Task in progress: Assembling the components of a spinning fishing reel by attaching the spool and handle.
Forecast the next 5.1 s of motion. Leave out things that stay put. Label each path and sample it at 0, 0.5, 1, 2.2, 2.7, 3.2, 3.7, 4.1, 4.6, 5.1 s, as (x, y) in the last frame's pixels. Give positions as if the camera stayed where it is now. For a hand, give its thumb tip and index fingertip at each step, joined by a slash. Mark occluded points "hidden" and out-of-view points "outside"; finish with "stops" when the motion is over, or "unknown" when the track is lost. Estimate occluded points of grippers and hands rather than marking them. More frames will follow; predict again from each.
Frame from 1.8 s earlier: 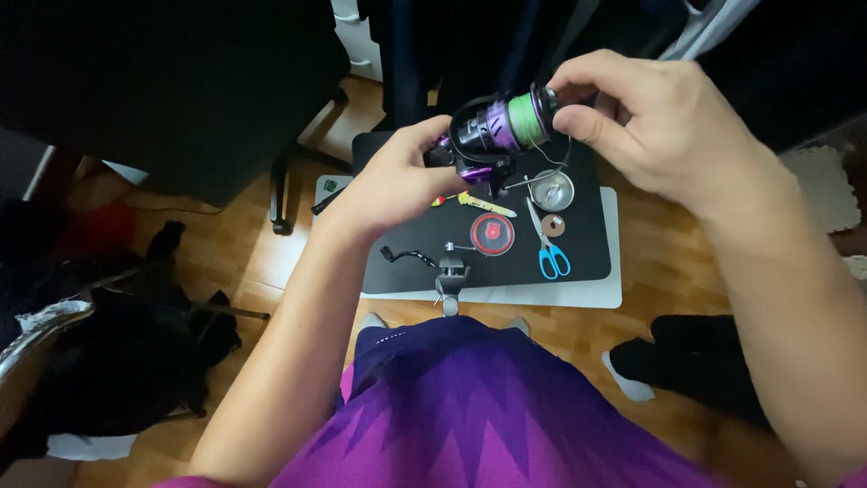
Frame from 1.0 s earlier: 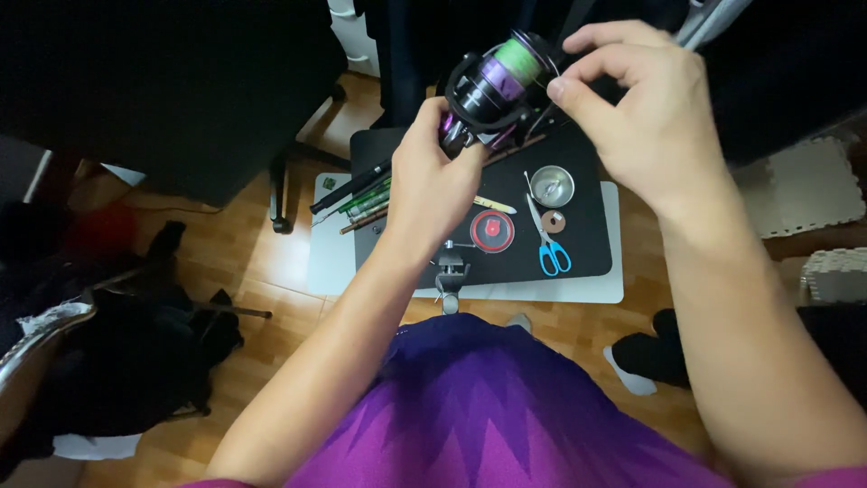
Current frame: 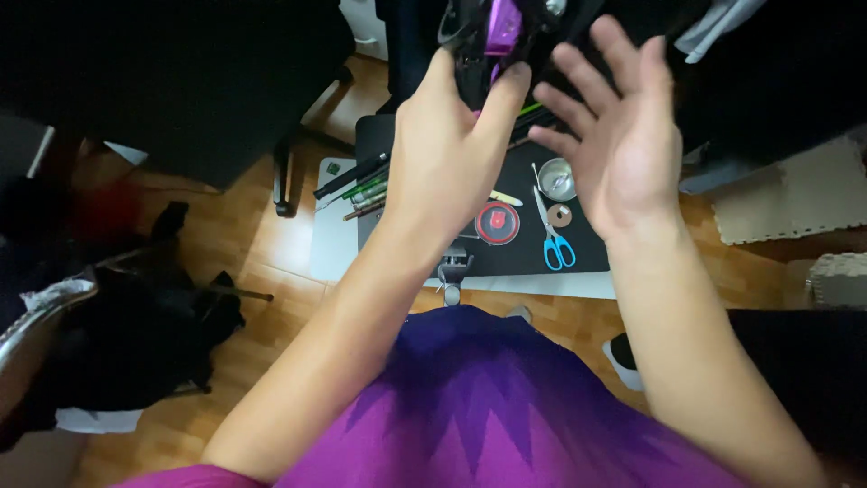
purple and black spinning reel: (496, 34) (269, 48) (190, 118) (256, 116) (255, 96) (286, 91) (313, 110) (352, 126) (361, 101) (377, 81)
small black handle screw cap: (387, 211) (387, 211) (387, 211) hidden hidden hidden hidden hidden (420, 125) (422, 118)
left hand: (517, 77)/(492, 84) (312, 63)/(328, 54) (249, 133)/(257, 102) (301, 120)/(303, 110) (290, 100)/(309, 95) (324, 108)/(333, 83) (349, 132)/(359, 105) (385, 150)/(390, 121) (389, 158)/(408, 129) (354, 92)/(425, 120)
right hand: (660, 48)/(592, 19) outside/(832, 65) (837, 146)/(767, 187) (410, 191)/(415, 183) (365, 207)/(370, 190) (349, 195)/(348, 175) (409, 195)/(412, 194) (471, 111)/(452, 120) (426, 136)/(427, 115) (424, 141)/(420, 108)

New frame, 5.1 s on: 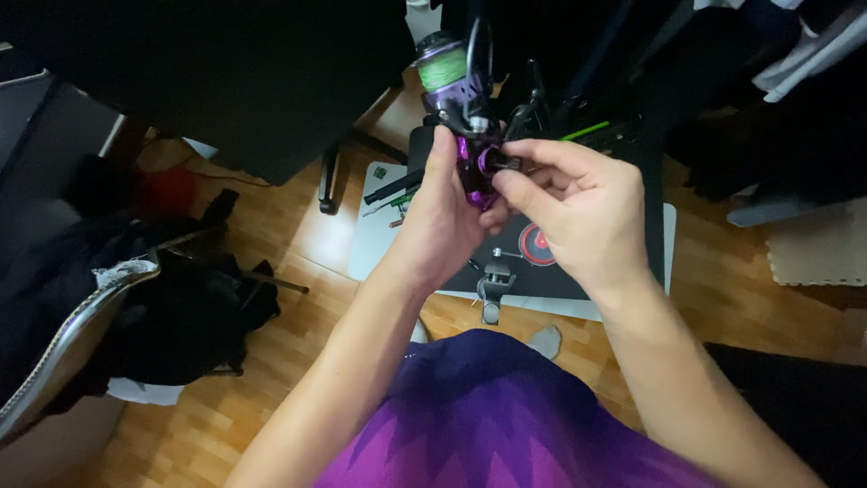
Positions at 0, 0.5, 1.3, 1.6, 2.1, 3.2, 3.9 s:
purple and black spinning reel: (463, 119) (481, 122) (496, 121) (499, 125) (517, 126) (609, 85) (569, 71)
small black handle screw cap: (507, 161) (512, 164) (521, 161) (529, 165) (543, 170) hidden (781, 102)
left hand: (439, 129)/(506, 161) (466, 140)/(512, 172) (485, 141)/(518, 170) (496, 143)/(530, 168) (508, 147)/(544, 178) (629, 124)/(618, 105) (572, 105)/(581, 133)
right hand: (504, 183)/(503, 149) (511, 178)/(520, 152) (525, 170)/(533, 153) (527, 180)/(541, 157) (540, 184)/(556, 161) (624, 133)/(631, 127) (790, 108)/(753, 102)

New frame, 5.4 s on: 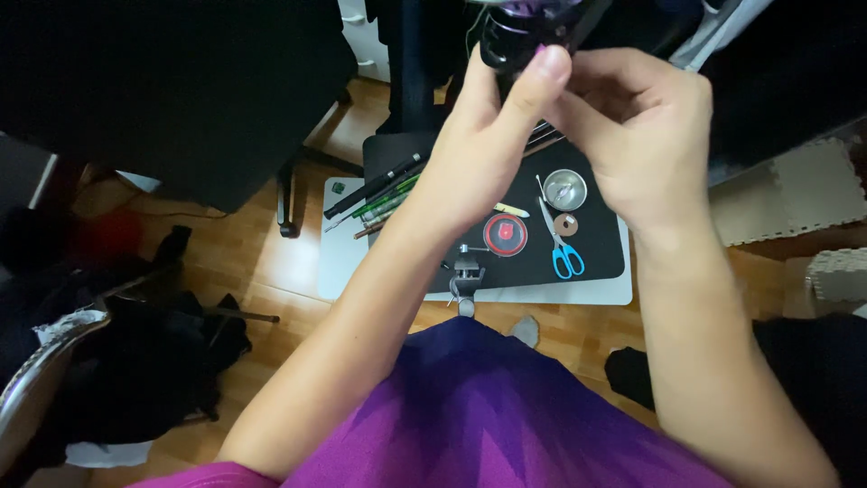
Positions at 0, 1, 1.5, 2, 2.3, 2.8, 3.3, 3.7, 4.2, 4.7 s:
purple and black spinning reel: (526, 30) (527, 42) (527, 46) (511, 65) (519, 77) (532, 67) (576, 63) (565, 79) (520, 75) (522, 82)
small black handle screw cap: hidden hidden hidden (667, 63) (710, 29) (533, 124) (749, 56) (693, 86) (578, 100) (561, 122)
left hand: (552, 62)/(552, 39) (552, 87)/(547, 55) (548, 89)/(550, 58) (461, 39)/(549, 82) (456, 52)/(551, 107) (480, 57)/(525, 64) (539, 99)/(549, 43) (514, 49)/(553, 62) (497, 31)/(573, 31) (492, 29)/(575, 44)
right hand: (549, 97)/(557, 73) (547, 106)/(557, 83) (548, 96)/(559, 87) (691, 63)/(660, 52) (733, 46)/(681, 45) (540, 147)/(564, 106) (787, 97)/(727, 75) (752, 107)/(692, 80) (586, 104)/(586, 84) (564, 131)/(573, 105)

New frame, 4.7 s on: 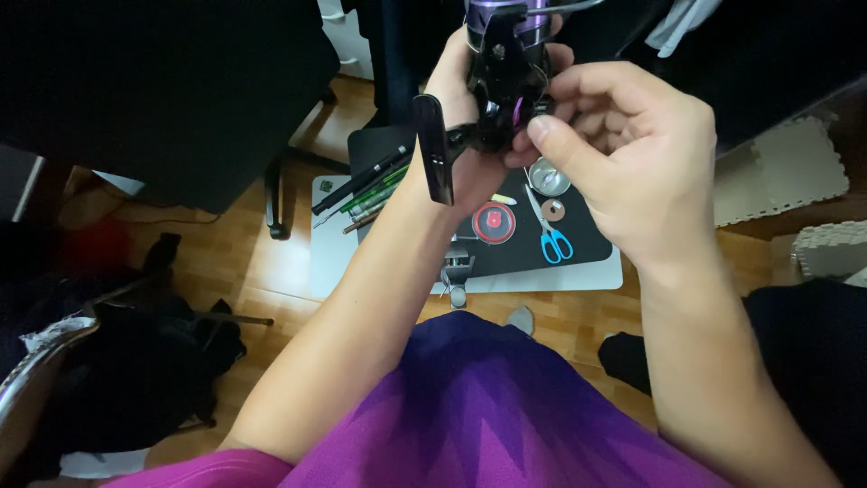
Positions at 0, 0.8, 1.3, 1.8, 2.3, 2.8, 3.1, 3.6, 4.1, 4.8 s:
purple and black spinning reel: (501, 70) (500, 69) (496, 63) (527, 59) (489, 30) (499, 35) (497, 42) (507, 43) (509, 45) (494, 52)
small black handle screw cap: (540, 110) (541, 92) (556, 85) (573, 78) (591, 71) (612, 39) (596, 82) (587, 67) (587, 72) (571, 77)
left hand: (469, 17)/(553, 31) (448, 14)/(509, 65) (438, 34)/(475, 55) (467, 40)/(470, 40) (500, 42)/(449, 16) (495, 46)/(446, 30) (507, 55)/(455, 34) (506, 59)/(458, 36) (501, 59)/(460, 39) (511, 70)/(454, 42)
right hand: (544, 119)/(552, 92) (560, 93)/(560, 97) (543, 120)/(541, 110) (629, 39)/(615, 52) (541, 53)/(545, 43) (562, 45)/(574, 49) (538, 64)/(545, 53) (547, 61)/(558, 62) (546, 61)/(554, 68) (530, 71)/(541, 76)

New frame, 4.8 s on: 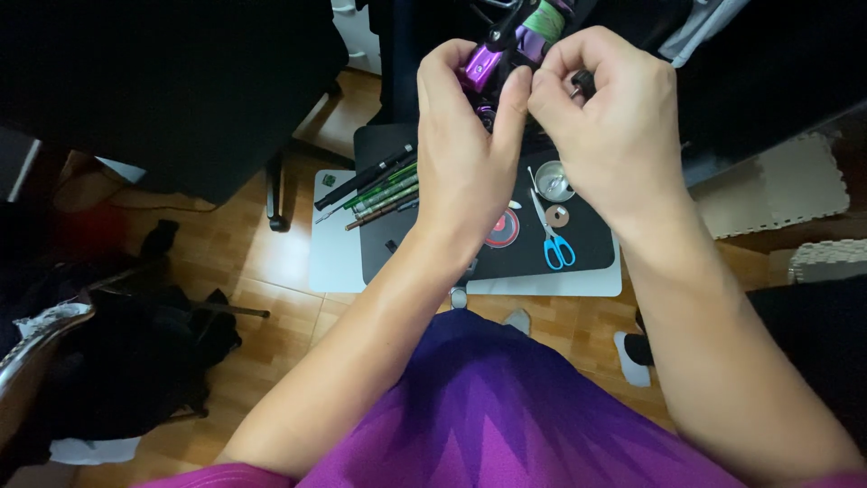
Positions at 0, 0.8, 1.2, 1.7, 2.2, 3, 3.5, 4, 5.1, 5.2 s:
purple and black spinning reel: (507, 57) (520, 62) (511, 57) (499, 48) (491, 53) (485, 60) (493, 59) (488, 48) (515, 91) (511, 86)
small black handle screw cap: (583, 84) (661, 63) (644, 65) (624, 68) (604, 71) (603, 72) (634, 38) (634, 38) hidden hidden
left hand: (523, 75)/(467, 45) (540, 75)/(484, 57) (535, 67)/(477, 45) (525, 49)/(469, 39) (522, 48)/(458, 61) (508, 53)/(454, 76) (510, 54)/(459, 83) (500, 49)/(467, 69) (526, 102)/(472, 98) (520, 89)/(474, 94)
right hand: (542, 76)/(552, 82) (579, 59)/(598, 38) (594, 42)/(580, 52) (552, 48)/(553, 64) (543, 72)/(546, 82) (537, 74)/(537, 83) (562, 44)/(575, 50) (592, 35)/(586, 46) unknown

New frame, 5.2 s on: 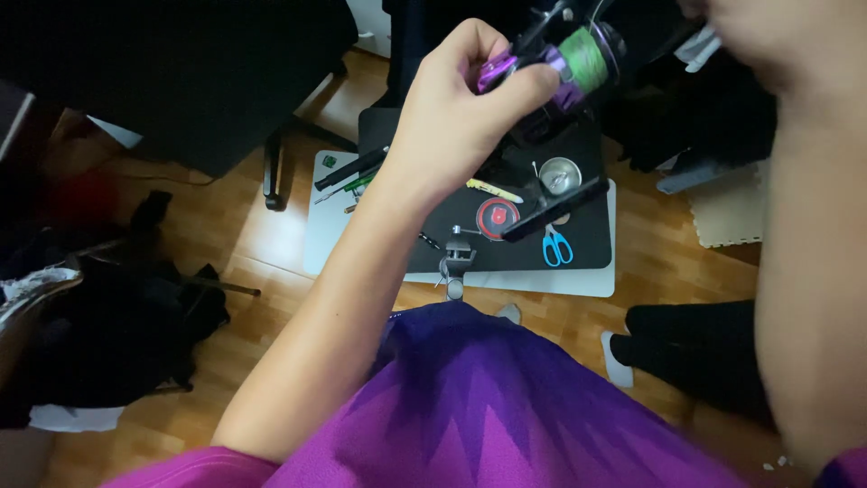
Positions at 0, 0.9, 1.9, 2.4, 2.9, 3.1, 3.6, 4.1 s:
purple and black spinning reel: (542, 76) (531, 52) (484, 60) (507, 60) (485, 65) (482, 62) (476, 58) (471, 61)
small black handle screw cap: hidden hidden (564, 91) (536, 98) (516, 102) stops
left hand: (551, 79)/(502, 82) (491, 14)/(512, 45) (433, 3)/(544, 43) (450, 5)/(492, 16) (483, 59)/(460, 4) (449, 38)/(451, 1) (438, 37)/outside (417, 36)/(453, 0)

